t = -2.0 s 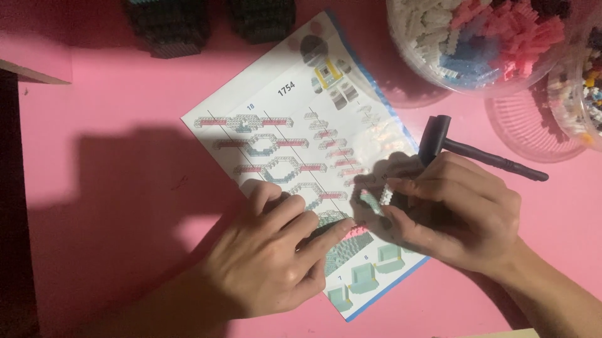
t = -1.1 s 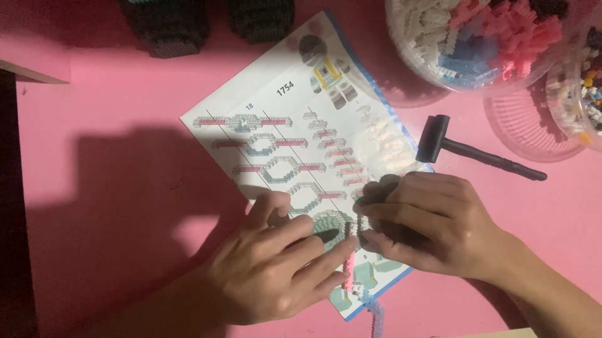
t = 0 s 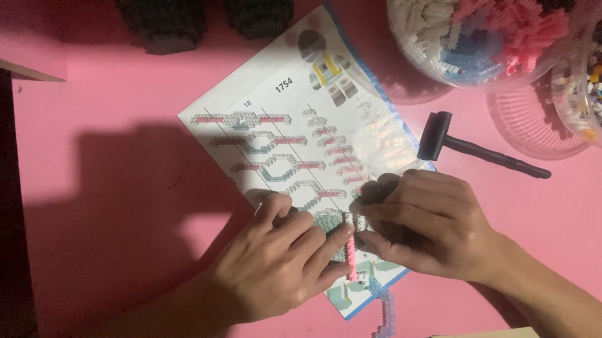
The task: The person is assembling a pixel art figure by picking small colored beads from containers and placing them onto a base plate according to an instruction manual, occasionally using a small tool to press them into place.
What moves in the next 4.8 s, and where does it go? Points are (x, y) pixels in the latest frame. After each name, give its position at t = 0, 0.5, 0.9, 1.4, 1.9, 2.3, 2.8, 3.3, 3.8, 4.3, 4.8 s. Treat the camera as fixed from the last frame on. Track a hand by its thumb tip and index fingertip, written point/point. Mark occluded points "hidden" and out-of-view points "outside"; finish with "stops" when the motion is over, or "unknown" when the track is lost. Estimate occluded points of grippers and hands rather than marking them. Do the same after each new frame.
left hand: (356, 259)/(348, 226) (351, 259)/(348, 223) (349, 260)/(348, 223) (349, 257)/(347, 222) (346, 252)/(346, 224) (347, 253)/(345, 224) (348, 261)/(347, 218) (347, 255)/(342, 211) stops

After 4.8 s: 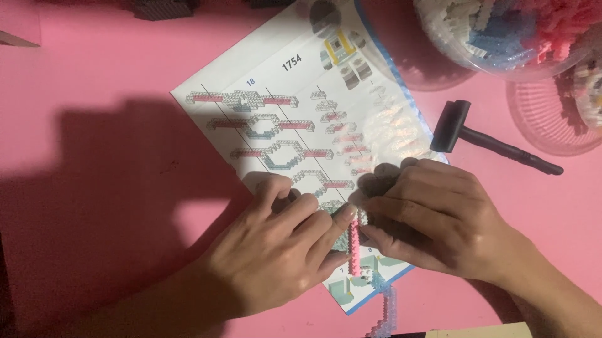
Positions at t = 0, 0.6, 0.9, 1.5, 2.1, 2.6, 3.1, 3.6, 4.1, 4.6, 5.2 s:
small black toy hammer: (486, 142) (486, 142) (486, 142) (486, 142) (486, 142) (486, 142) (499, 167) (509, 173) (416, 234) (421, 233) (462, 256)
pink, white and blue block assembly: (357, 267) (355, 267) (355, 268) (355, 269) (357, 275) (361, 279) (365, 285) (363, 281) (361, 273) stops
left hand: (353, 250)/(349, 207) (354, 250)/(350, 207) (351, 250)/(347, 210) (355, 255)/(309, 244) (358, 290)/(359, 255) (360, 290)/(371, 257) (360, 320)/(360, 272) (356, 307)/(356, 260) (357, 302)/(354, 254) (358, 302)/(351, 256) (356, 300)/(353, 251)
right hand: (360, 227)/(371, 209) (358, 232)/(364, 206) (353, 231)/(360, 201) (349, 233)/(378, 225) (381, 261)/(385, 191) (536, 200)/(555, 167) (562, 237)/(561, 221) (528, 251)/(526, 237) (458, 290)/(447, 281) (462, 290)/(453, 282) (491, 303)/(472, 299)

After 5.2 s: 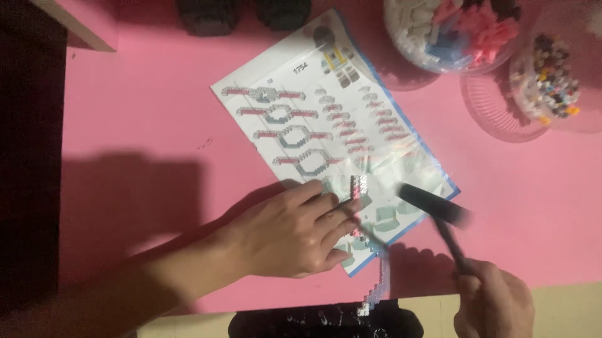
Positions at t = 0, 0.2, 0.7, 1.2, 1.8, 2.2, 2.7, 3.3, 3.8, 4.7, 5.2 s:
small black toy hammer: (444, 228) (413, 219) (411, 218) (410, 222) (480, 146) stops
pink, white and blue block assembly: (357, 233) (357, 232) (357, 232) (358, 232) (362, 232) (366, 227) (343, 202) (342, 181) (330, 167) (323, 142) (323, 151)
small white block: (363, 184) (361, 183) (360, 184) (361, 183) (361, 182) (365, 181) (370, 180) (377, 179) (369, 188) (347, 177) (340, 179)
left hand: (356, 253)/(351, 214) (356, 253)/(357, 215) (357, 255)/(354, 217) (355, 253)/(358, 214) (361, 247)/(356, 212) (360, 237)/(360, 209) (344, 211)/(316, 179) (339, 221)/(333, 172) (315, 183)/(313, 152) (300, 139)/(303, 138) (330, 178)/(332, 151)
right hand: (473, 271)/(457, 272) (476, 288)/(443, 266) (458, 269)/(445, 271) (474, 306)/(440, 273) (503, 183)/(525, 178) (375, 198)/(354, 174) (382, 199)/(376, 175) (376, 199)/(377, 164) (370, 200)/(379, 180) (366, 187)/(354, 182) (365, 201)/(348, 180)

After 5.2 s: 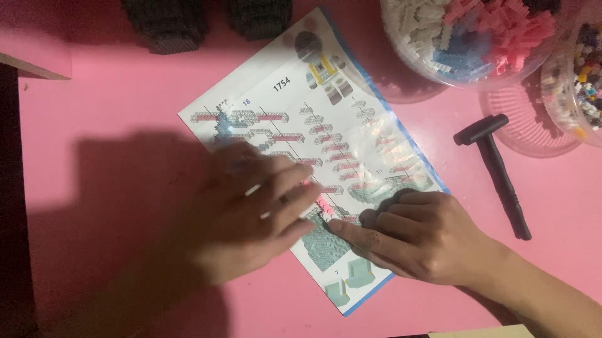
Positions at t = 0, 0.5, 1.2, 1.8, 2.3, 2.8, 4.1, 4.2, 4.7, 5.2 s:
pink, white and blue block assembly: (307, 183) (303, 177) (314, 188) (315, 192) (320, 190) (315, 191) (316, 183) (315, 184) stops
small white block: (326, 216) (329, 219) (334, 226) (333, 228) (338, 225) (332, 226) (340, 227) (339, 229) (334, 231) (333, 231)
small white block: hidden hidden hidden hidden hidden hidden (359, 214) (359, 214) (345, 224) (345, 223)
left hand: (316, 214)/(314, 190) (327, 224)/(324, 205) (324, 200)/(316, 196) (321, 201)/(313, 194) (326, 200)/(317, 189) (323, 188)/(304, 199) (332, 204)/(319, 198) (325, 203)/(319, 200) stops
right hand: (355, 241)/(334, 220) (356, 239)/(333, 218) (505, 45)/(512, 54) outside outside (504, 45)/(489, 72) (364, 225)/(357, 203) (363, 224)/(357, 205) (354, 232)/(341, 214) (353, 230)/(340, 211)

